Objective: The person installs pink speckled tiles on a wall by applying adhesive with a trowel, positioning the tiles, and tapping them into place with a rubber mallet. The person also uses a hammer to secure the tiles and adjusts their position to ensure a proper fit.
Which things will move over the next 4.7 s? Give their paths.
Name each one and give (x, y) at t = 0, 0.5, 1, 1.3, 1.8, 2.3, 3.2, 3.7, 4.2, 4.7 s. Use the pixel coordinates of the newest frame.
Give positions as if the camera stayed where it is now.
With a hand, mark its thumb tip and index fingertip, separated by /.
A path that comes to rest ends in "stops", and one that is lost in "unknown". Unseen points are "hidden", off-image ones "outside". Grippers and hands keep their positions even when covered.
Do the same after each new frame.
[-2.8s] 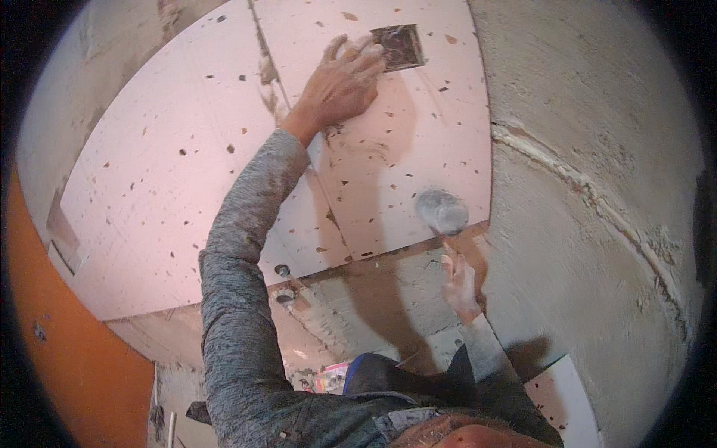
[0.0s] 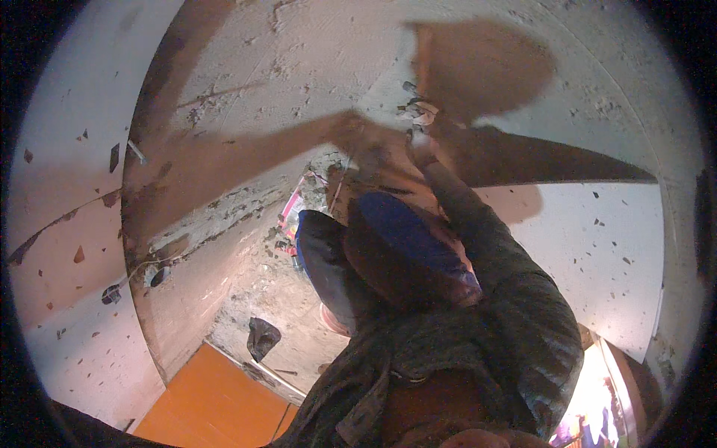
right hand: (407, 140)/(411, 137) (396, 135)/(400, 131) (390, 125)/(388, 118) (452, 51)/(432, 29) unknown

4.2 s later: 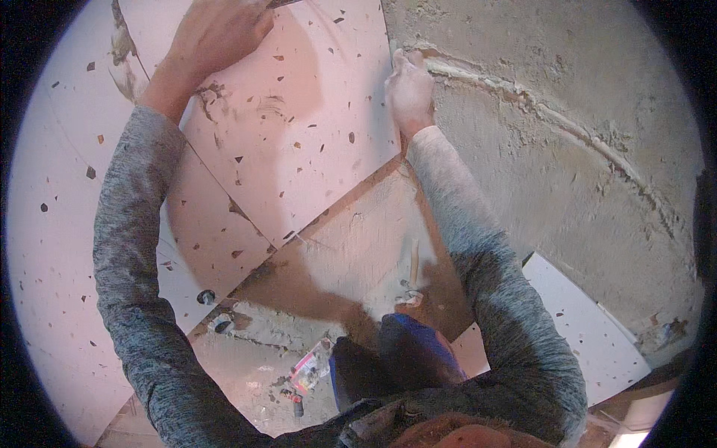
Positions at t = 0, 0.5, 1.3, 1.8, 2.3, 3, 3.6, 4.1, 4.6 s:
claw hammer with wooden handle: (413, 269) (413, 269) (413, 269) (421, 278) (420, 249) (461, 132) (435, 103) (436, 100) (431, 97)
left hand: (261, 17)/(255, 12) (353, 33)/(360, 20) (385, 56)/(389, 48) (379, 60)/(381, 46) (394, 67)/(391, 44) (388, 67)/(391, 51) (380, 57)/(386, 52) stops
right hand: (396, 71)/(396, 58) (395, 70)/(398, 60) (403, 256)/(408, 253) (399, 281)/(401, 278) (415, 275)/(412, 267) (429, 168)/(432, 162) (404, 134)/(415, 131) (405, 131)/(418, 128) (406, 128)/(420, 124)

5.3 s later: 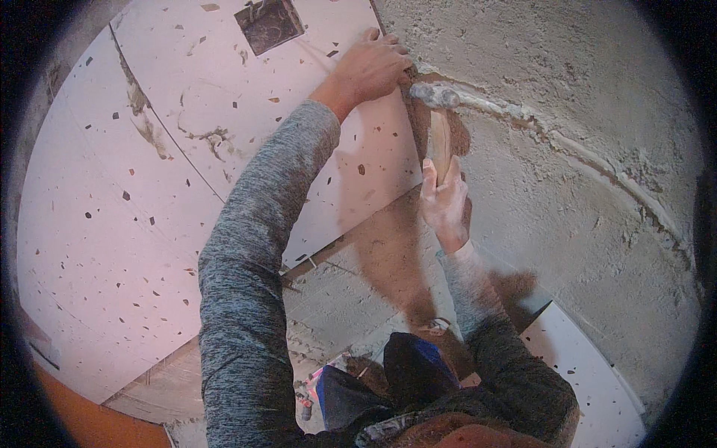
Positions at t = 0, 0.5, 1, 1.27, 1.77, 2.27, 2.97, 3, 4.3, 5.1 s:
claw hammer with wooden handle: (439, 134) (435, 136) (430, 131) (434, 132) (431, 131) (437, 136) (438, 153) (435, 156) (329, 378) (374, 407)
left hand: (402, 76)/(397, 71) (402, 78)/(398, 67) (400, 78)/(398, 69) (403, 75)/(399, 68) (394, 76)/(395, 71) (397, 78)/(396, 72) (372, 79)/(363, 59) (359, 79)/(349, 58) (239, 386)/(228, 384) outside
right hand: (426, 162)/(446, 157) (424, 164)/(443, 160) (422, 159)/(442, 154) (422, 157)/(442, 153) (423, 160)/(441, 157) (427, 163)/(446, 157) (432, 179)/(438, 175) (431, 181)/(436, 176) (366, 350)/(370, 339) (400, 394)/(397, 388)

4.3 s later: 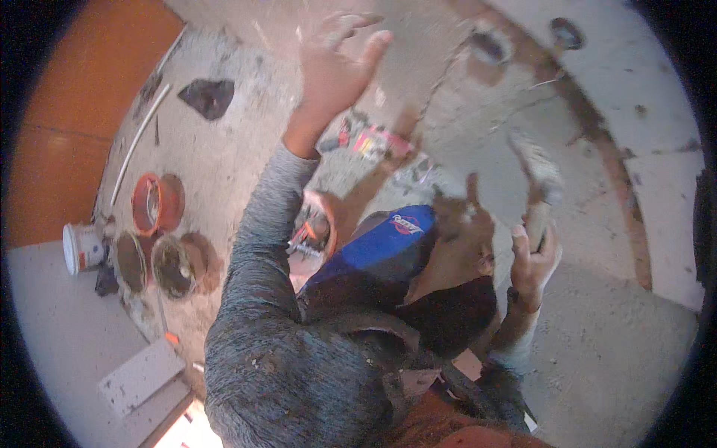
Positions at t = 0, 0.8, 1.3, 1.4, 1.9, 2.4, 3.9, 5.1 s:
claw hammer with wooden handle: (539, 207) (398, 206) (407, 195) stops
pale orange bucket of tools: (311, 227) (300, 221) (269, 182) stops
thin tile spacer piece: hidden hidden hidden hidden (252, 266) (218, 285) (253, 192) hidden
left hand: (391, 28)/(377, 9) (270, 177)/(266, 189) (224, 193)/(216, 191) (238, 224)/(231, 223) (259, 267)/(252, 267) (223, 279)/(218, 282) (253, 197)/(253, 198) unknown
right hand: (527, 211)/(533, 206) (410, 219)/(414, 213) (428, 212)/(431, 200) (431, 206)/(433, 196) (436, 192)/(439, 187) (444, 163)/(447, 158) (346, 153)/(342, 133) unknown

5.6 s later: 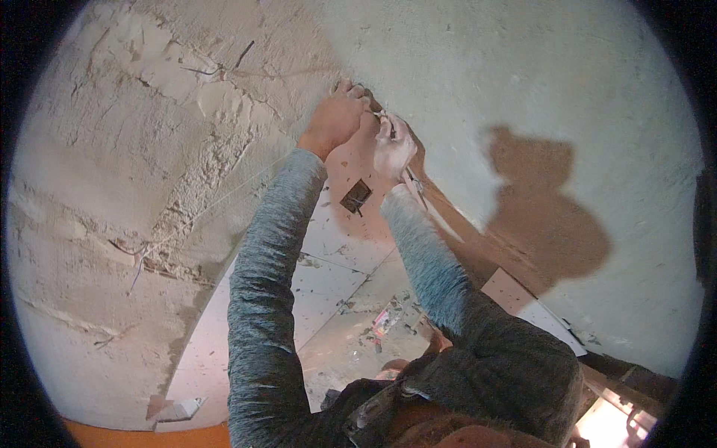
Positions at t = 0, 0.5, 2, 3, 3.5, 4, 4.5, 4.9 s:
left hand: (355, 113)/(366, 99) (367, 103)/(367, 96) (373, 101)/(369, 98) (364, 100)/(367, 100) stops

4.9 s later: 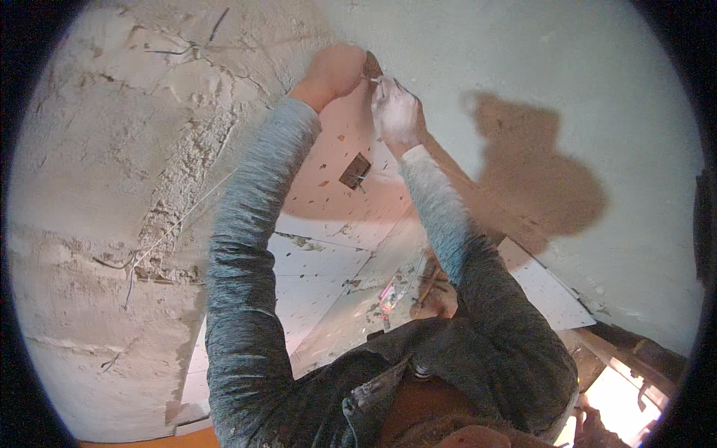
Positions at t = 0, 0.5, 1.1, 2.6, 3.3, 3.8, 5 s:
claw hammer with wooden handle: hidden (426, 291) (426, 291) (426, 291) (428, 290) (431, 279) (414, 134)
left hand: (359, 72)/(359, 69) (333, 127)/(329, 114) (258, 225)/(249, 230) (432, 341)/(423, 336) (429, 335)/(420, 330) (426, 311)/(418, 304) (325, 119)/(317, 115)
right hand: (381, 91)/(381, 82) (420, 124)/(426, 110) (469, 190)/(468, 182) (454, 275)/(456, 271) (427, 286)/(428, 281) (448, 284)/(451, 276) (398, 160)/(419, 150)

